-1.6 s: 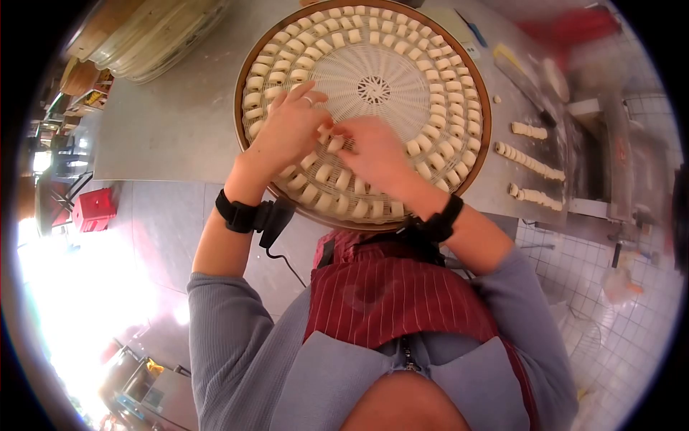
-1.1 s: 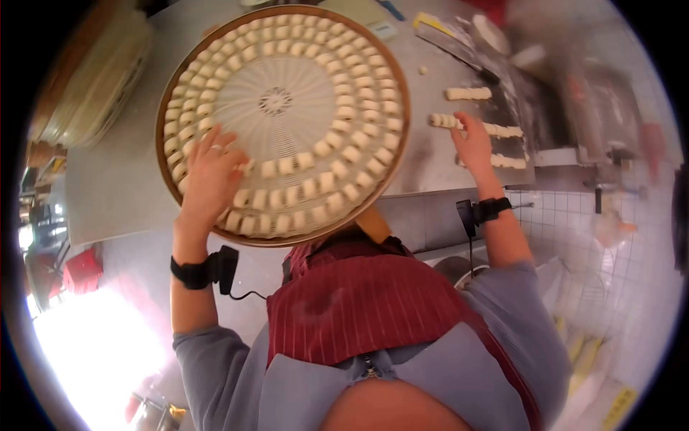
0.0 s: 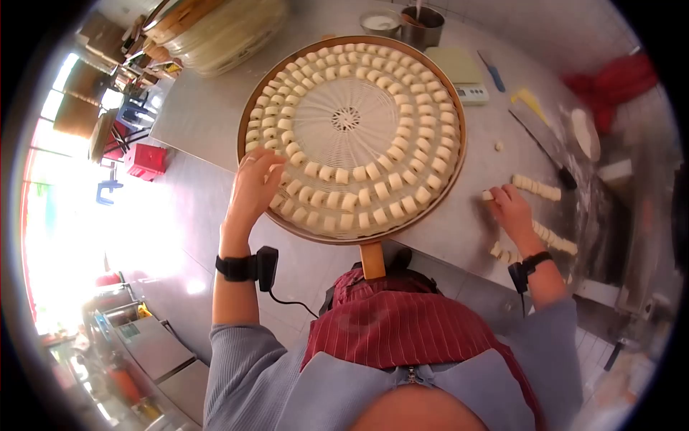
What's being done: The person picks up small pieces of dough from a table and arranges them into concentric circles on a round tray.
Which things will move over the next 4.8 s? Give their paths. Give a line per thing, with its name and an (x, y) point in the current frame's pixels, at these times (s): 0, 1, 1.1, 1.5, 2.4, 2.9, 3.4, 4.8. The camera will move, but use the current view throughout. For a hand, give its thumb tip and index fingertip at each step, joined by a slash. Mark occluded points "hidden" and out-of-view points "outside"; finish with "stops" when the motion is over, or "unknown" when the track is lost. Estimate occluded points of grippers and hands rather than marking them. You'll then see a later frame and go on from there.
short row of dough pieces: (496, 196) (320, 103) (319, 101) (330, 99) (354, 84) (341, 86) (321, 95) (321, 95)
left hand: (279, 164)/(279, 157) (303, 112)/(300, 98) (302, 109)/(297, 94) (313, 102)/(307, 89) (322, 95)/(322, 87) (308, 99)/(305, 86) (293, 232)/(283, 229) (267, 207)/(253, 203)
right hand: (492, 197)/(494, 190) (316, 96)/(311, 86) (315, 95)/(309, 85) (327, 94)/(320, 83) (339, 85)/(331, 79) (436, 76)/(437, 62) (509, 227)/(511, 209) (364, 93)/(365, 80)

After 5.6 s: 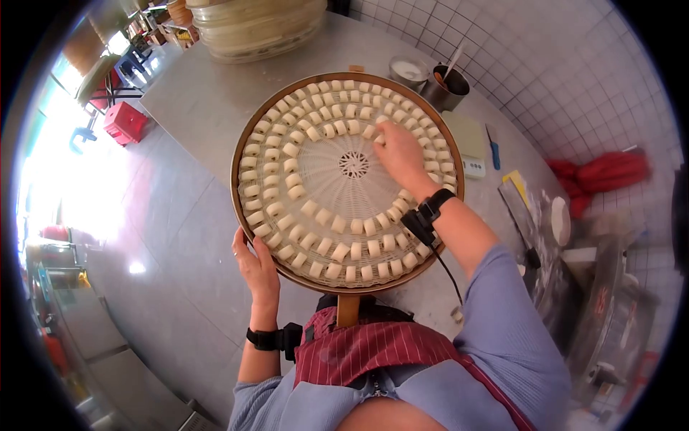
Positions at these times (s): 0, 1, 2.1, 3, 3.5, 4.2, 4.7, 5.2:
short row of dough pieces: (377, 136) (363, 130) stops
short row of dough pieces: hidden (499, 259) (462, 216) (391, 187) (389, 189) (387, 192) (386, 200) (379, 205)
left hand: (256, 235)/(242, 223) (254, 233)/(240, 223) (290, 238)/(281, 225) (373, 190)/(367, 174) (381, 181)/(371, 167) (381, 187)/(364, 172) (380, 194)/(367, 178) (370, 197)/(360, 185)
right hand: (377, 142)/(381, 126) (505, 230)/(514, 216) (450, 217)/(454, 202) (395, 182)/(386, 171) (395, 171)/(391, 168) (395, 180)/(386, 174) (389, 190)/(385, 184) (478, 223)/(482, 205)

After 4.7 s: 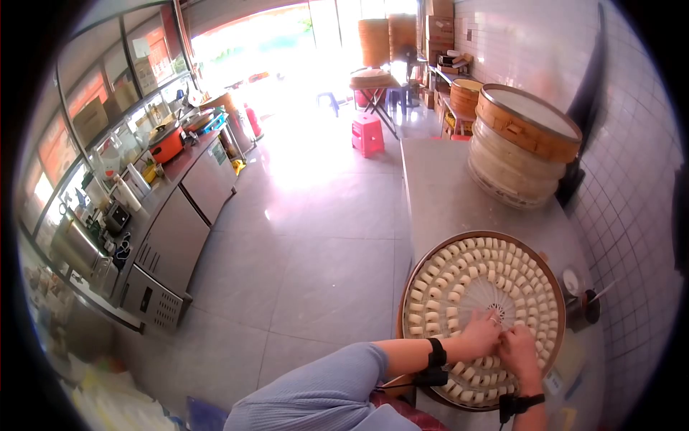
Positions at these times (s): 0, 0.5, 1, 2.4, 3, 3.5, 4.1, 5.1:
short row of dough pieces: hidden hidden hidden hidden outside outside (507, 343) (470, 306)
left hand: (492, 342)/(494, 327) (485, 339)/(487, 327) (483, 342)/(487, 328) (450, 309)/(452, 300) (466, 340)/(470, 332) (468, 361)/(473, 354) (453, 306)/(454, 297) (466, 290)/(474, 285)
right hand: (501, 342)/(502, 336) (526, 409)/(538, 401) outside (476, 325)/(480, 316) outside outside (500, 347)/(511, 340) (468, 314)/(473, 308)

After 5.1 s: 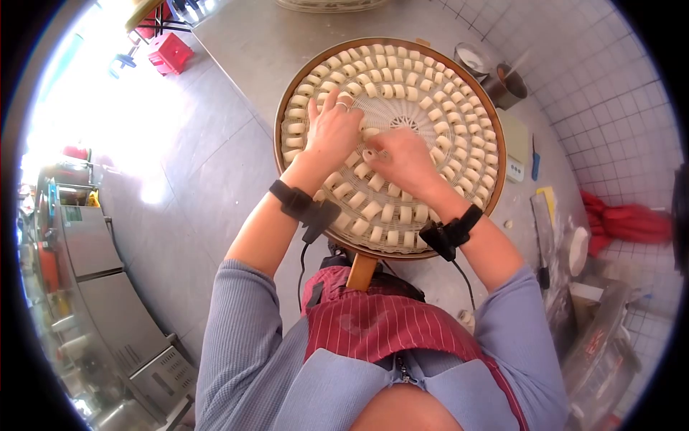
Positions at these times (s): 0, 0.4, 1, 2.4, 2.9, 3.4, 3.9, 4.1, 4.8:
short row of dough pieces: (466, 320) (466, 320) hidden (464, 315) (488, 192) (365, 111) (376, 108) stops
left hand: (351, 126)/(358, 114) (356, 128)/(363, 119) (356, 122)/(362, 114) (381, 146)/(385, 135) (352, 142)/(356, 129) (353, 121)/(358, 111) (350, 122)/(360, 115) (350, 105)/(361, 94) (371, 87)/(369, 79)
right hand: (374, 155)/(374, 144) (375, 145)/(368, 143) (371, 137)/(371, 129) (466, 323)/(472, 316) (486, 203)/(493, 188) (371, 110)/(361, 101) (399, 103)/(394, 92) (413, 96)/(410, 85) (409, 97)/(405, 86)

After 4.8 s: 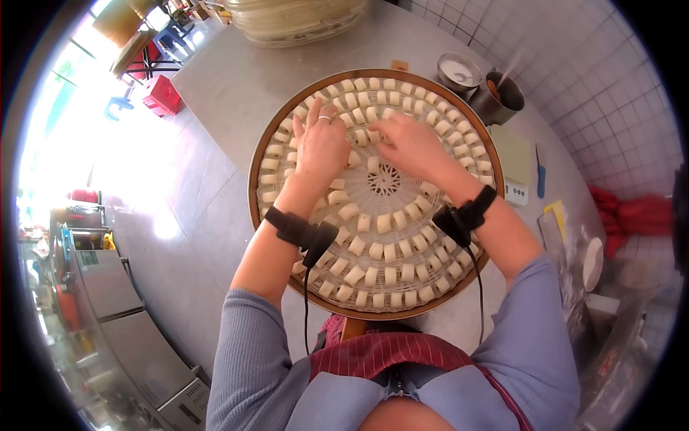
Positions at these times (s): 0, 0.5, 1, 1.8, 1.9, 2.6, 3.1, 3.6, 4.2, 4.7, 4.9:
round bamboo steamer tray: (379, 187) (379, 187) (379, 187) (379, 187) (379, 187) (379, 187) (379, 187) (379, 187) (386, 201) (392, 214) (393, 217)
short row of dough pieces: (354, 159) (354, 159) (354, 159) (346, 161) (344, 161) (344, 180) stops
short row of dough pieces: (488, 358) (488, 358) (488, 358) (488, 358) (488, 358) (488, 358) (488, 358) (488, 358) (478, 352) (498, 331) (492, 245)
left hand: (340, 138)/(338, 128) (341, 142)/(338, 126) (343, 140)/(345, 129) (332, 163)/(327, 152) (333, 165)/(328, 154) (304, 163)/(307, 152) (265, 245)/(261, 235) (337, 311)/(321, 295) (363, 342)/(351, 315) (345, 348)/(332, 314) (346, 352)/(333, 327)
right hand: (381, 145)/(376, 131) (368, 136)/(364, 125) (381, 132)/(383, 123) (356, 157)/(353, 150) (353, 155)/(351, 149) (377, 160)/(375, 145) (374, 162)/(365, 151) (529, 299)/(536, 287) (483, 366)/(494, 357) (495, 341)/(505, 334) (492, 277)/(502, 263)

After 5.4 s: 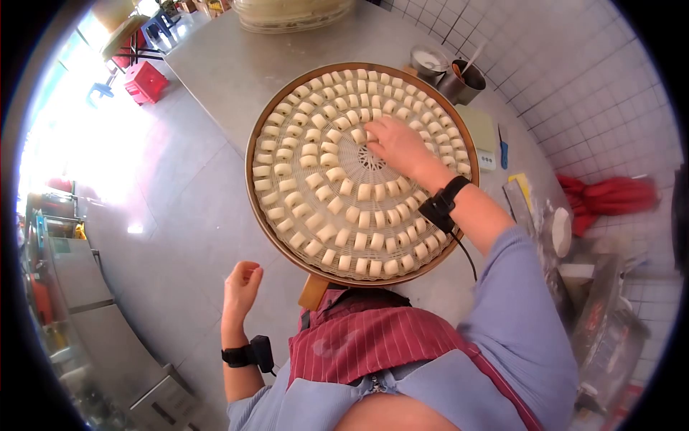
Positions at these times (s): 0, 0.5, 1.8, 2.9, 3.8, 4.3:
short row of dough pieces: (368, 136) (383, 142) (380, 150) (380, 150) (380, 150) hidden
left hand: (258, 267)/(255, 264) (251, 245)/(250, 242) unknown
right hand: (370, 143)/(369, 127) (391, 144)/(385, 125) (397, 133)/(403, 128) (415, 106)/(421, 103) (501, 318)/(512, 306) (497, 314)/(504, 303)

